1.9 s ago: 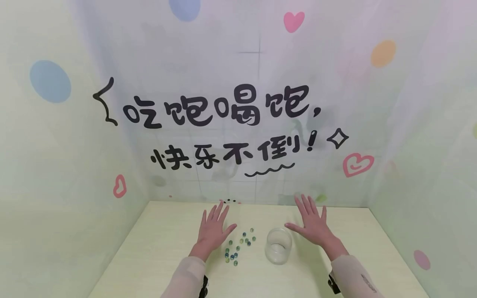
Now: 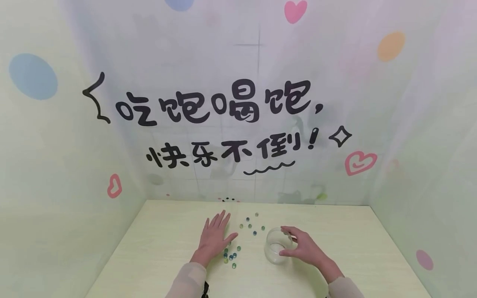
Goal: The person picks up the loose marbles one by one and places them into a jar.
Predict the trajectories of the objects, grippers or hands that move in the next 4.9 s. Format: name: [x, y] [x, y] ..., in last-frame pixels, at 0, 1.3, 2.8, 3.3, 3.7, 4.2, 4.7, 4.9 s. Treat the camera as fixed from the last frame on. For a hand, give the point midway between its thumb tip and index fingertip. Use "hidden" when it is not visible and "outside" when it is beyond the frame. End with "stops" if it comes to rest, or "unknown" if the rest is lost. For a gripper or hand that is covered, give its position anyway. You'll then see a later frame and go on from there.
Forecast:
pale green glass marble: [241, 226] [241, 226] [240, 212] [239, 213] [239, 212] [240, 213] [242, 218] [244, 220]
left hand: [227, 224] [229, 214] [236, 216] [235, 216] [233, 215] [233, 216] [236, 220] [238, 221]

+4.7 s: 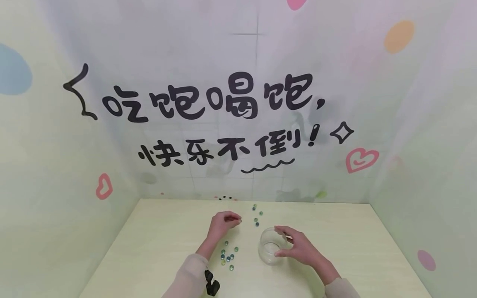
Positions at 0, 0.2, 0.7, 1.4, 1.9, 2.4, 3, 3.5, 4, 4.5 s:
pale green glass marble: [240, 220] [242, 223] [246, 227] [252, 232] [256, 236] [261, 236] [264, 238] [266, 240] [276, 245] [276, 245]
left hand: [234, 219] [236, 221] [239, 226] [245, 232] [249, 234] [254, 235] [258, 237] [259, 238] [253, 234] [243, 229]

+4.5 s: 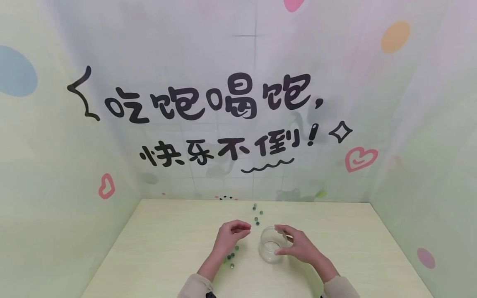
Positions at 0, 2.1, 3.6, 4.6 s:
left hand: [243, 228] [219, 233] [221, 241] [220, 240]

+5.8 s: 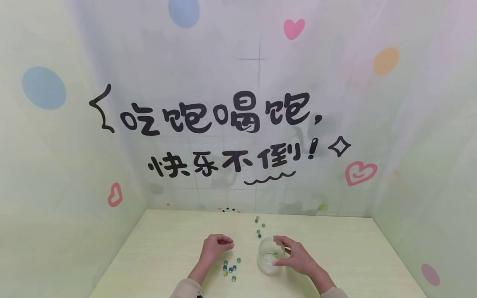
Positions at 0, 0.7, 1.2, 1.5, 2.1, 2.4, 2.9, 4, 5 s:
green glass marble: [233, 244] [241, 241] [247, 241] [249, 241] [254, 242] [257, 243] [260, 244] [265, 245] hidden
left hand: [226, 243] [234, 240] [240, 240] [243, 239] [248, 242] [249, 242] [252, 243] [258, 244] [252, 242]

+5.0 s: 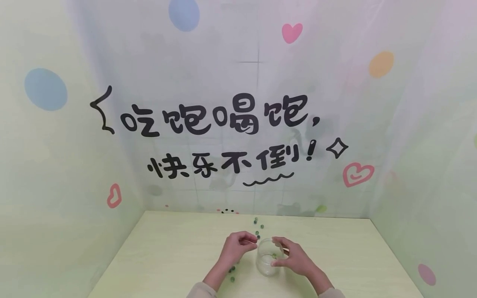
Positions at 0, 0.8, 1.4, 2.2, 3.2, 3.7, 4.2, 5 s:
left hand: [250, 243] [245, 244] [243, 248] [240, 256] [234, 266] [231, 270] [230, 272] [228, 275]

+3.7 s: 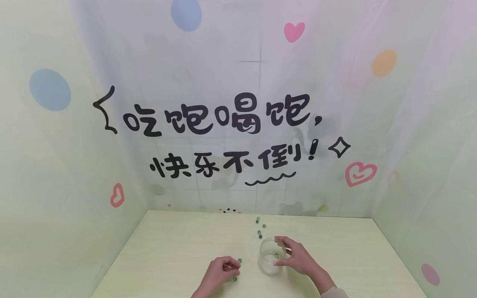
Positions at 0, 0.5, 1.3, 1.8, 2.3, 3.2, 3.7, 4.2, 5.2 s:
left hand: [234, 269] [232, 271] [231, 275] [231, 279] [230, 279] [230, 278] [230, 277] [231, 277] [234, 273]

